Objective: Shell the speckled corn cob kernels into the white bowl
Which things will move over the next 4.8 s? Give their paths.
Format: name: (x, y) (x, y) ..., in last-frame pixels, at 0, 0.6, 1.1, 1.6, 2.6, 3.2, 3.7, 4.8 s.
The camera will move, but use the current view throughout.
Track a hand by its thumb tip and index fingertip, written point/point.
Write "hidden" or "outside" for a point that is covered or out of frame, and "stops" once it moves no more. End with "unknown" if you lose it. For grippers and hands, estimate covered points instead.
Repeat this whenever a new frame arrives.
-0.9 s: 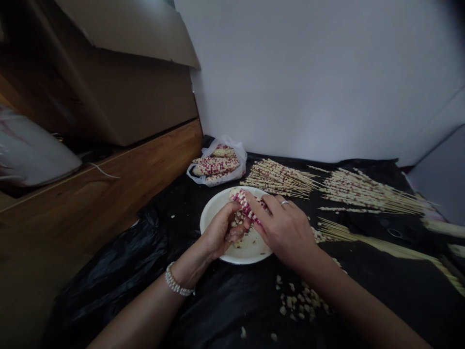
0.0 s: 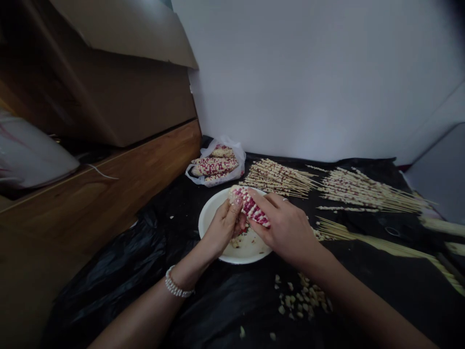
left hand: (246, 198)/(244, 218) (248, 215)/(241, 210) (245, 206)/(243, 212) (245, 211)/(242, 218) (243, 211)/(244, 221) (245, 207)/(243, 216) (245, 223)/(242, 216) (239, 193)/(242, 214)

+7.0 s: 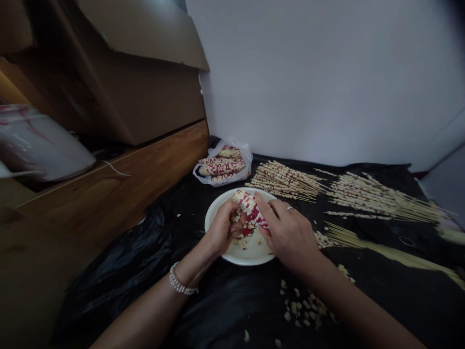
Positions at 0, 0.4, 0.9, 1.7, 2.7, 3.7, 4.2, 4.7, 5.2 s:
left hand: (243, 206)/(243, 213) (239, 202)/(243, 215) (240, 208)/(241, 209) (239, 197)/(243, 212) (242, 217)/(240, 210) (245, 207)/(242, 210) (245, 204)/(241, 208) (248, 213)/(243, 211) (248, 207)/(242, 210)

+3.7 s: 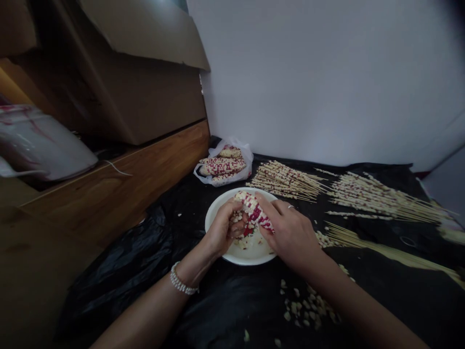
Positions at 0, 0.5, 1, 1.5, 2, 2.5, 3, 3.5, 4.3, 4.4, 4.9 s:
left hand: (245, 206)/(242, 209) (246, 203)/(242, 208) (248, 212)/(243, 210) (248, 207)/(243, 209) (252, 197)/(249, 215) (245, 219)/(241, 215) (249, 210)/(248, 226) (249, 210)/(248, 223) (250, 225)/(246, 216) stops

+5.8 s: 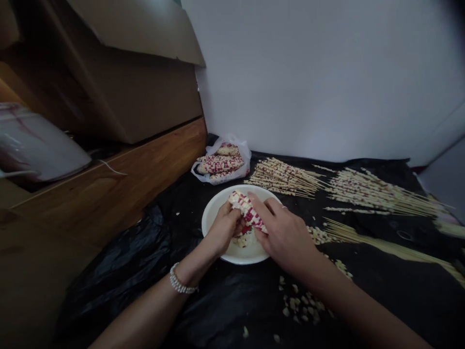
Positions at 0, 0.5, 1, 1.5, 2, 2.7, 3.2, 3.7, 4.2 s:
purple and white speckled corn cob: (248, 211) (266, 201) (264, 204) (263, 207) (262, 208) (263, 209) (263, 209) (263, 209) (260, 210)
left hand: (245, 213)/(242, 210) (247, 205)/(251, 206) (255, 202)/(249, 206) (247, 200)/(245, 209) (250, 205)/(241, 207) (252, 204)/(239, 204) (251, 206)/(239, 203) (249, 207)/(238, 203) (250, 210)/(237, 203)
right hand: (261, 223)/(250, 194) (259, 215)/(258, 192) (259, 217)/(253, 196) (255, 221)/(249, 207) stops

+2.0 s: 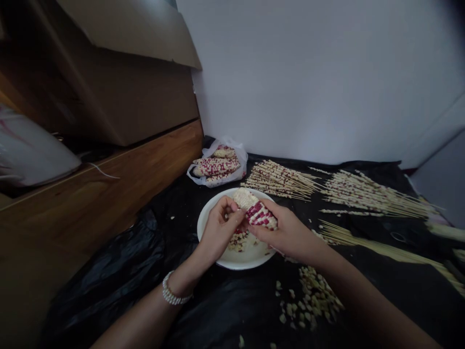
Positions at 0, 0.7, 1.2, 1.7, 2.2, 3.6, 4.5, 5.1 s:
right hand: (250, 227)/(244, 208) (251, 229)/(244, 211) (252, 230)/(245, 211) (253, 229)/(246, 211) (253, 228)/(243, 209) (255, 226)/(248, 201) (258, 228)/(251, 197) (258, 227)/(250, 197)

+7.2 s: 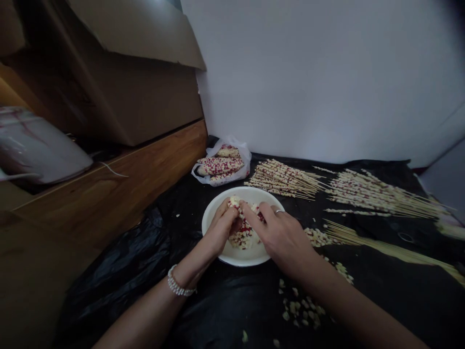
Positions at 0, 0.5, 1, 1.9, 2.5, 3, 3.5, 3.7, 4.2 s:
purple and white speckled corn cob: (248, 210) (251, 215) (250, 216) (261, 209) (266, 206) (259, 210) stops
left hand: (241, 211)/(241, 207) (243, 208)/(242, 206) (243, 207)/(241, 204) (255, 193)/(251, 199) (251, 211)/(252, 199) (252, 204)/(249, 207) (253, 209)/(249, 206) (258, 201)/(251, 206) (252, 217)/(251, 207)
right hand: (261, 220)/(241, 202) (264, 226)/(241, 198) (263, 233)/(241, 199) (268, 225)/(250, 190) (271, 221)/(255, 186) (272, 225)/(255, 191) (272, 228)/(253, 194) stops

